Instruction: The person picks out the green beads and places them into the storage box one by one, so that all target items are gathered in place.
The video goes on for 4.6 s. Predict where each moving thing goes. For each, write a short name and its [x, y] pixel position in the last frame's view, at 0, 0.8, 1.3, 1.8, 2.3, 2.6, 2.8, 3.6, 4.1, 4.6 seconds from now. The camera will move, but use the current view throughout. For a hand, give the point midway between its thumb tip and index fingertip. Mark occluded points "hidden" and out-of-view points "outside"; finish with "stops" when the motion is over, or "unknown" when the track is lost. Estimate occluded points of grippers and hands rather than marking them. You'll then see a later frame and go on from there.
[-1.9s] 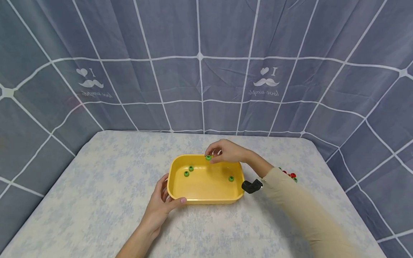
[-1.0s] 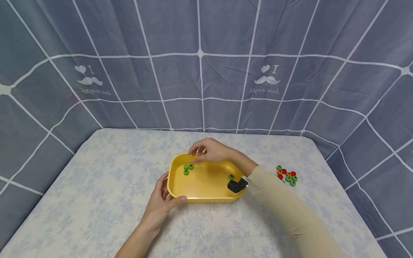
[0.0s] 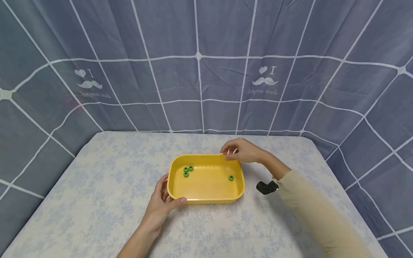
green bead: [294, 179] [294, 179] [294, 179] [294, 179] [294, 179] [295, 178] [295, 176] [283, 167] [270, 167] [260, 162]
right hand: [221, 157] [255, 155] [277, 160] [292, 174] [294, 180] [293, 180] [292, 178] [280, 169] [268, 169] [258, 165]

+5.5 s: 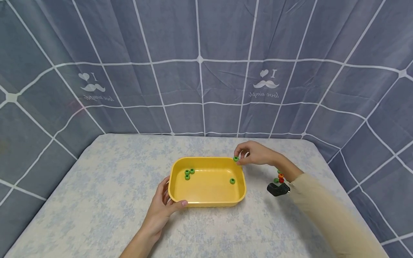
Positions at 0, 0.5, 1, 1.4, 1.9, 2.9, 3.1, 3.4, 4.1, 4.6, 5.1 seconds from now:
green bead: [236, 158] [219, 159] [206, 159] [205, 175] stops
right hand: [234, 162] [217, 162] [205, 162] [203, 161] [211, 161] [243, 156] [250, 156] [260, 157] [286, 167] [294, 180] [293, 187]

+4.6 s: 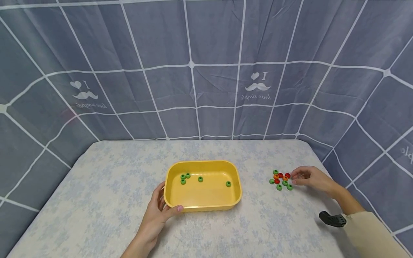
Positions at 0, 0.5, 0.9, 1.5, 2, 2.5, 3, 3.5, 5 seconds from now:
green bead: [290, 187] [290, 187] [289, 183] [284, 174] [274, 168] [264, 164] [250, 165] [239, 165] [205, 181]
right hand: [289, 180] [288, 187] [287, 185] [282, 176] [272, 171] [261, 167] [249, 168] [237, 168] [200, 166]

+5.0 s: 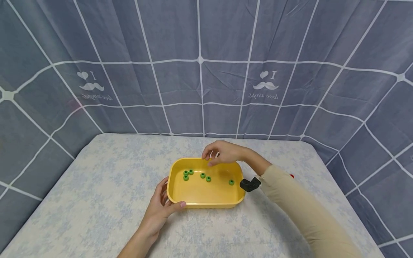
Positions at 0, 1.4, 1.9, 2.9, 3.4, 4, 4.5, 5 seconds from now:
green bead: [279, 172] [279, 172] [279, 172] [279, 172] [278, 171] [271, 164] [260, 163] [248, 161]
right hand: [204, 163] [240, 163] [261, 162] [276, 171] [275, 172] [269, 166] [258, 165] [247, 164]

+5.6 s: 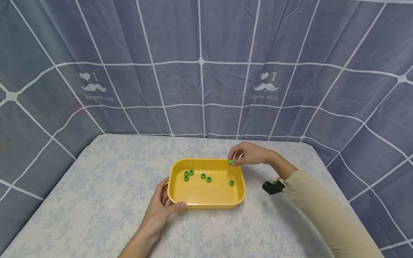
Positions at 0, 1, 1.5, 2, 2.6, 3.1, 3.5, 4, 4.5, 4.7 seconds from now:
green bead: [230, 162] [210, 166] [198, 166] [193, 166] [197, 176] stops
right hand: [228, 165] [208, 169] [196, 170] [192, 169] [194, 167] [200, 167] [208, 164] [217, 163] [224, 163] [226, 163]

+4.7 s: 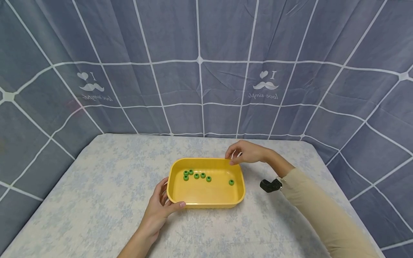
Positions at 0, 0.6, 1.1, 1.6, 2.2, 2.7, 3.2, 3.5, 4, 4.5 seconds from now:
right hand: [225, 163] [232, 164] [239, 164] [249, 164] [265, 169] [279, 176] [288, 181] [289, 184] [287, 186] [286, 187]

